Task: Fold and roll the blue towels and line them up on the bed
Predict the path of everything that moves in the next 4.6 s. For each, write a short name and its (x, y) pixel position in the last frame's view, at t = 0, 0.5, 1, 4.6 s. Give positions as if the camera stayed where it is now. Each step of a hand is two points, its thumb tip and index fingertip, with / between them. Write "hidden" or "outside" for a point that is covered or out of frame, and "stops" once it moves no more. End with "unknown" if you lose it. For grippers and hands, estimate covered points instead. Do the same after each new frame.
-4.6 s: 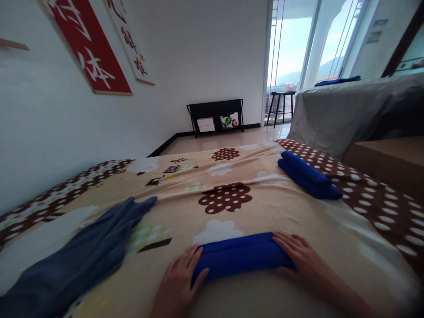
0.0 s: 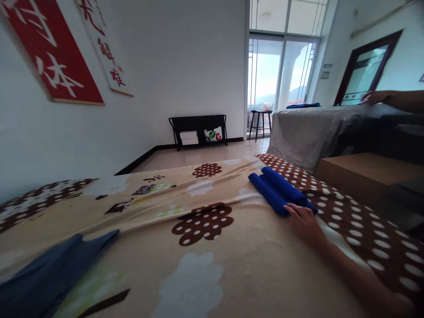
gray-blue towel with lettering: (43, 278) (180, 281) (203, 288) (198, 275)
right hand: (293, 218)/(284, 208) outside/(217, 284) (235, 314)/(240, 303) (261, 209)/(262, 205)

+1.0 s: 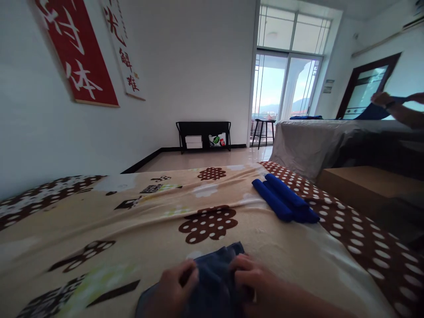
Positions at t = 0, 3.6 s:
gray-blue towel with lettering: (205, 287) (196, 273)
left hand: (199, 268)/(194, 283) (106, 238)/(108, 237)
right hand: (242, 306)/(246, 295) (265, 213)/(266, 210)

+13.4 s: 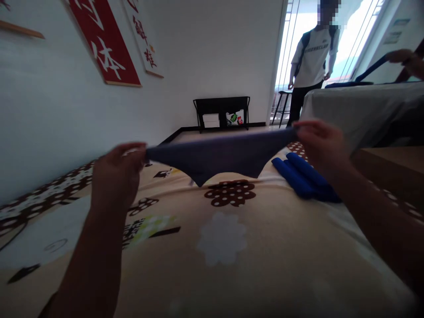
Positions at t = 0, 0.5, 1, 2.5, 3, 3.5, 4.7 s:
gray-blue towel with lettering: (225, 155) (237, 234) (238, 249) (237, 233) (238, 240) (240, 245) (232, 209)
right hand: (301, 135)/(293, 128) (303, 263)/(298, 253) (318, 270)/(311, 262) (284, 238)/(291, 248) (308, 277)/(312, 289) (289, 244)/(285, 236) (251, 186)/(252, 185)

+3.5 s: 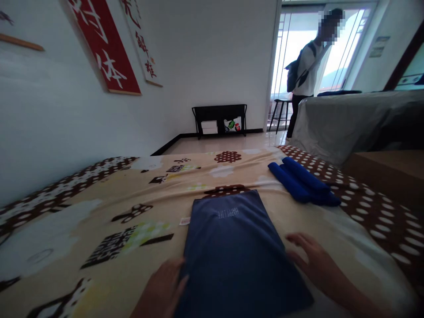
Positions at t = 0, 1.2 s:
gray-blue towel with lettering: (235, 250) (228, 213)
right hand: (284, 248)/(281, 240) (247, 189)/(249, 188)

